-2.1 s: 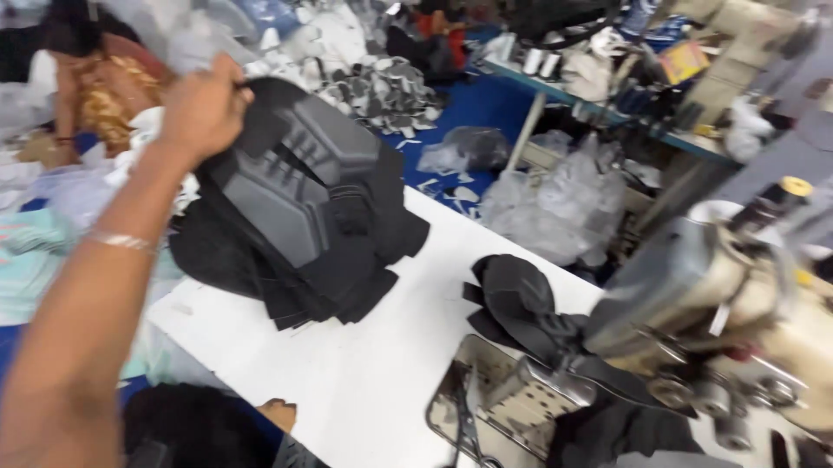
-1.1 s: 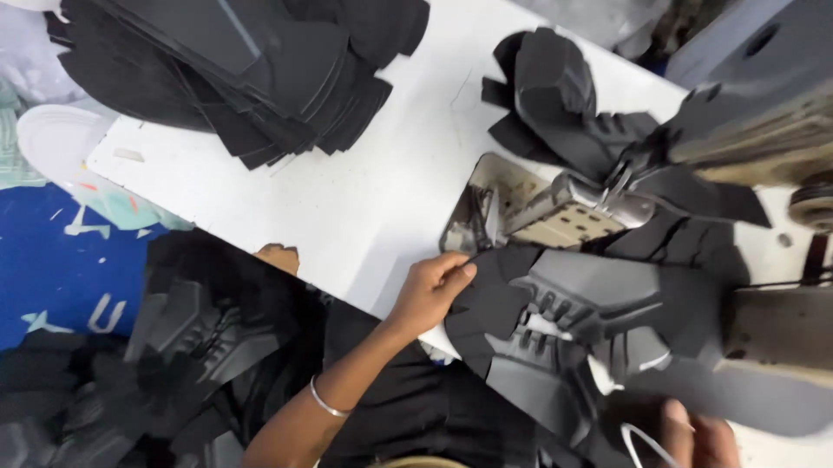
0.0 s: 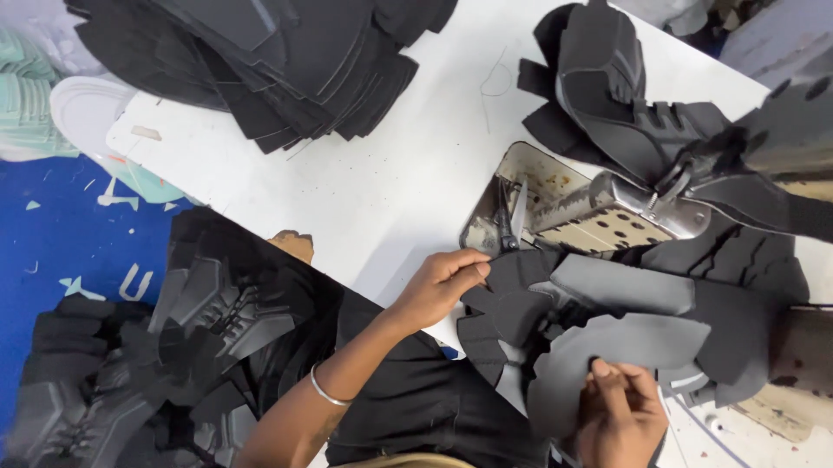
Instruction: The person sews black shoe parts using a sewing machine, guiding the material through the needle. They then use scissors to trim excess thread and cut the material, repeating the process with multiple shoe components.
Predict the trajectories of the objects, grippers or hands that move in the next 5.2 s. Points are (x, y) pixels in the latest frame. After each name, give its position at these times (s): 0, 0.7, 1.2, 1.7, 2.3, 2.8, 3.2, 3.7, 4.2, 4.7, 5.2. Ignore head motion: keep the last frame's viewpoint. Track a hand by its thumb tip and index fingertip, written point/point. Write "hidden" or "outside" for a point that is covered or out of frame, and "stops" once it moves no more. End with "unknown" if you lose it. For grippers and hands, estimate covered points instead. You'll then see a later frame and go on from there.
black shoe upper with embossed side panels: (612, 296) (601, 325) (599, 326) (599, 329) (603, 385) (574, 353) (576, 338) (583, 325) (568, 327) (560, 331) (559, 330)
curved dark gray toe cap piece: (599, 344) (507, 286) (504, 286) (508, 281) (540, 355) (506, 301) (496, 297) (492, 318) (468, 300) (465, 297) (473, 290)
left hand: (484, 269)/(492, 268) (479, 263)/(491, 271) (473, 272)/(491, 262) (489, 295)/(494, 268) (492, 347)/(494, 327) (471, 305)/(470, 291) (468, 301)/(472, 287) (452, 290)/(470, 285) (436, 299)/(460, 282) (448, 317)/(460, 281) (460, 298)/(458, 281)
right hand: (603, 367)/(608, 366) (511, 303)/(513, 310) (511, 299)/(513, 310) (508, 295)/(510, 307) (648, 371)/(685, 317) (631, 330)/(638, 307) (469, 329)/(470, 335) (508, 330)/(510, 336) (473, 316)/(475, 323) stops

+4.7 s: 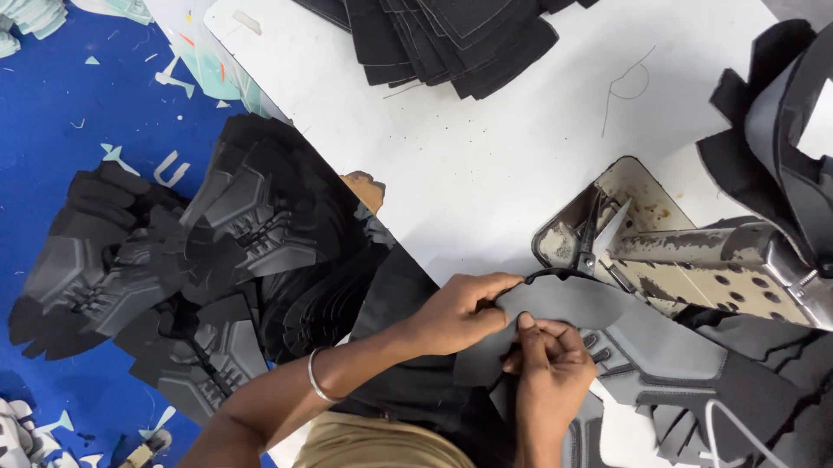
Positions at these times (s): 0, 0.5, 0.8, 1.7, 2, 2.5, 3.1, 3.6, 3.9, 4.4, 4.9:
black shoe upper with embossed side panels: (625, 371) (626, 370) (628, 375) (614, 401) outside outside outside outside outside outside outside
curved dark gray toe cap piece: (527, 302) (540, 298) (544, 300) (572, 352) (566, 416) (548, 394) (561, 382) (565, 407) (556, 394) (566, 393) (550, 398)
left hand: (507, 317)/(527, 284) (528, 303)/(527, 283) (530, 306)/(528, 281) (521, 340)/(521, 324) (520, 410)/(523, 386) (532, 394)/(526, 367) (570, 401)/(572, 357) (578, 440)/(577, 384) (567, 413)/(542, 394) (610, 402)/(605, 377) (589, 397)/(602, 390)
right hand: (526, 318)/(526, 326) (528, 318)/(525, 327) (527, 319)/(525, 328) (683, 397)/(736, 367) outside/(696, 435) (687, 452)/(684, 435) (675, 421)/(675, 411) (679, 450)/(697, 434) (669, 437)/(676, 423) (673, 424)/(669, 410) (703, 456)/(682, 415)

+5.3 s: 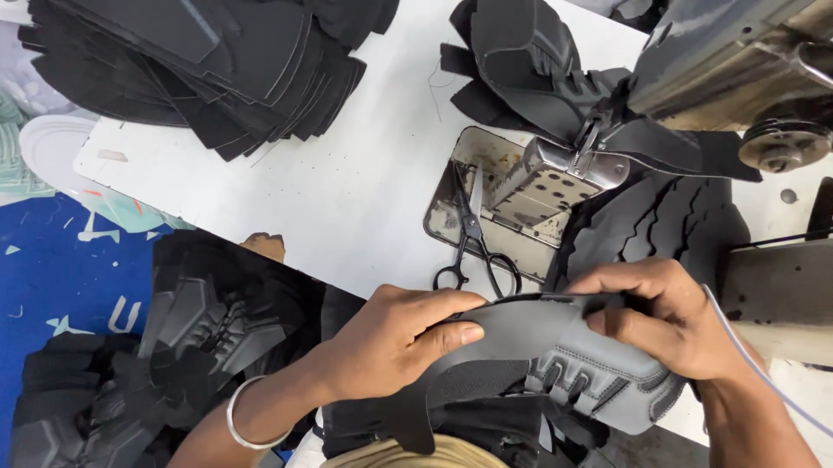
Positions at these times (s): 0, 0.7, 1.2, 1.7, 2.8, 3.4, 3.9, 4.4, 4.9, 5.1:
black shoe upper with embossed side panels: (553, 383) (561, 396) (552, 349) (569, 235) (582, 221) (589, 181) (618, 169) (635, 164) (622, 151) (627, 141)
curved dark gray toe cap piece: (475, 341) (477, 356) (472, 316) (454, 211) (453, 179) (473, 173) (498, 184) (545, 192) (539, 210) (551, 205)
left hand: (476, 335)/(484, 304) (465, 348)/(473, 326) (483, 302)/(519, 276) (516, 162)/(548, 148) (522, 129)/(550, 119) (530, 113)/(555, 95) (534, 116)/(557, 93) (553, 142)/(556, 111) (544, 166)/(554, 134) (556, 161)/(561, 130)
right hand: (603, 325)/(573, 307) (567, 337)/(565, 327) (559, 292)/(558, 287) (628, 176)/(642, 159) (612, 144)/(634, 139) (619, 229)/(657, 207) (579, 225)/(566, 183) (641, 259)/(594, 201) (639, 284)/(577, 192) (666, 278)/(591, 195)

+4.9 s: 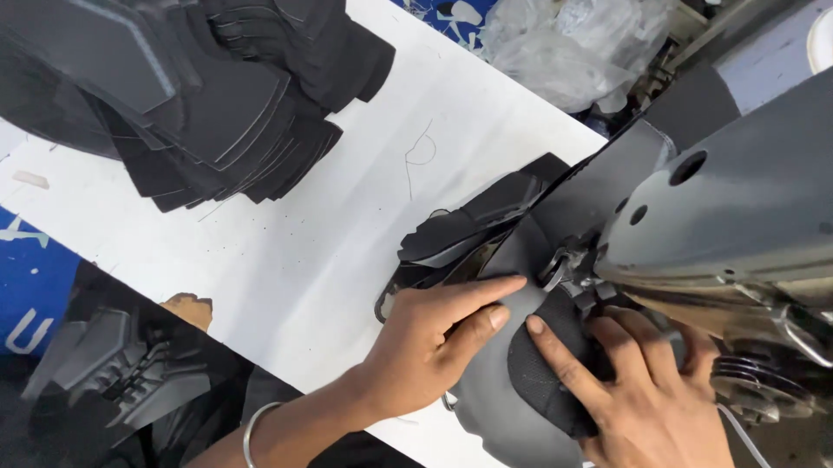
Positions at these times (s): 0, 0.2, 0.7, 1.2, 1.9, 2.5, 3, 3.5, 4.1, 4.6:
black shoe upper with embossed side panels: (592, 296) (598, 284) (623, 264) stops
curved dark gray toe cap piece: (497, 344) (511, 338) (547, 325) stops
black shoe upper with stitched toe cap: (475, 221) (475, 221) (475, 221) (490, 238) (501, 239) (466, 161) hidden outside outside outside
black-handled scissors: (414, 341) (414, 341) (414, 341) (384, 340) (479, 382) (397, 398) (444, 358) (415, 371) stops
left hand: (505, 320)/(522, 283) (519, 315)/(530, 278) (397, 234)/(390, 206) (459, 227)/(442, 188) (456, 249)/(433, 204) (386, 222)/(392, 188) outside outside/(275, 461) outside outside
right hand: (593, 436)/(541, 331) (622, 433)/(555, 332) (560, 440)/(579, 420) (406, 386)/(467, 342) (466, 426)/(482, 394) (437, 313)/(450, 286) (488, 356)/(513, 327) unknown

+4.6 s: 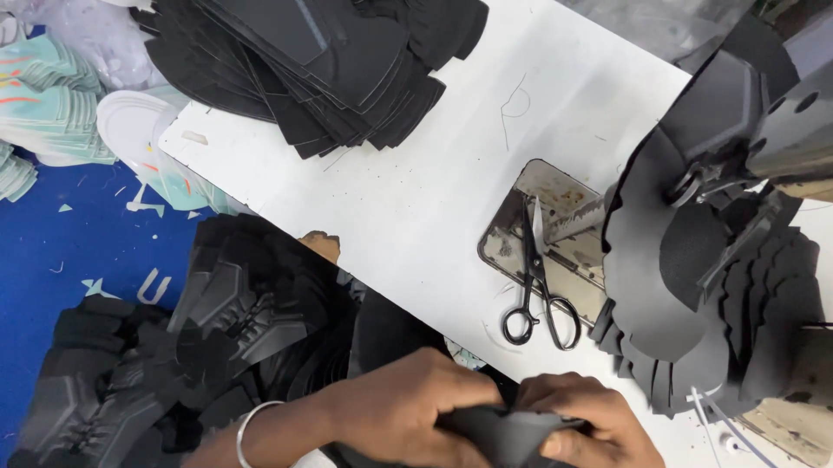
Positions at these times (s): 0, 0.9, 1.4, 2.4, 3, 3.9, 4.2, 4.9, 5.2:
black shoe upper with stitched toe cap: (508, 439) (481, 467) (482, 415) (469, 414) outside (462, 399) (466, 389) (489, 370) (485, 375)
left hand: outside/(480, 430) (488, 463)/(489, 440) (493, 321)/(503, 339) (454, 357)/(457, 362) outside (440, 315)/(433, 334) (433, 312)/(447, 308) (422, 326)/(438, 324) (414, 337)/(442, 333)
right hand: (547, 438)/(542, 417) (540, 427)/(526, 401) (538, 335)/(518, 332) (566, 378)/(553, 343) outside (544, 360)/(527, 345) (553, 356)/(540, 346) (569, 339)/(556, 323) (571, 337)/(554, 322)

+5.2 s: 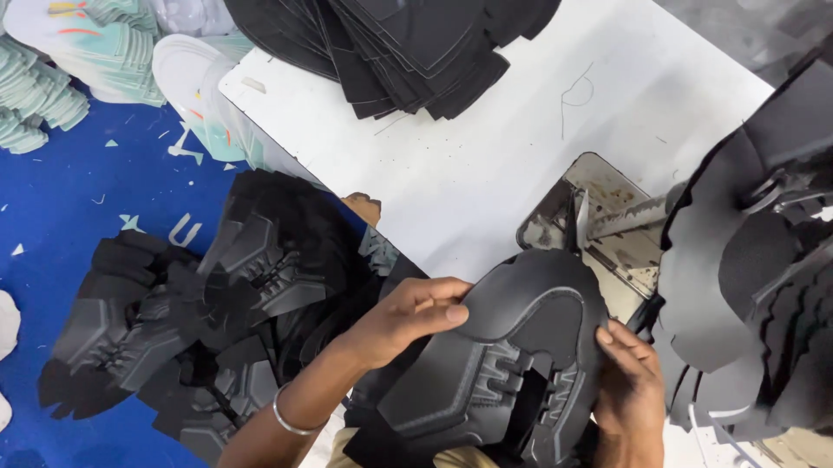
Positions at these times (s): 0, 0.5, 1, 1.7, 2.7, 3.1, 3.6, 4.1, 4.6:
black shoe upper with embossed side panels: (768, 211) (768, 211) (768, 211) (768, 211) (793, 205) (787, 205) (799, 202) (789, 207) (764, 222)
curved dark gray toe cap piece: (692, 254) (692, 254) (692, 254) (692, 254) (697, 266) (689, 259) (708, 259) (709, 257) (721, 242)
black shoe upper with stitched toe cap: (521, 358) (518, 369) (533, 390) (509, 386) outside hidden hidden hidden hidden
left hand: (462, 309)/(485, 310) (474, 330)/(486, 320) (523, 373)/(526, 311) (506, 309)/(494, 319) (755, 231)/(753, 190) (724, 240)/(740, 208) (748, 225)/(752, 196) (740, 231)/(740, 199) (725, 248)/(746, 222)
right hand: (606, 335)/(590, 318) (609, 348)/(594, 325) (611, 379)/(600, 352) (578, 366)/(573, 363) (733, 336)/(762, 253) (771, 363)/(738, 280) (809, 350)/(754, 266) (796, 344)/(756, 264) (798, 350)/(756, 270)

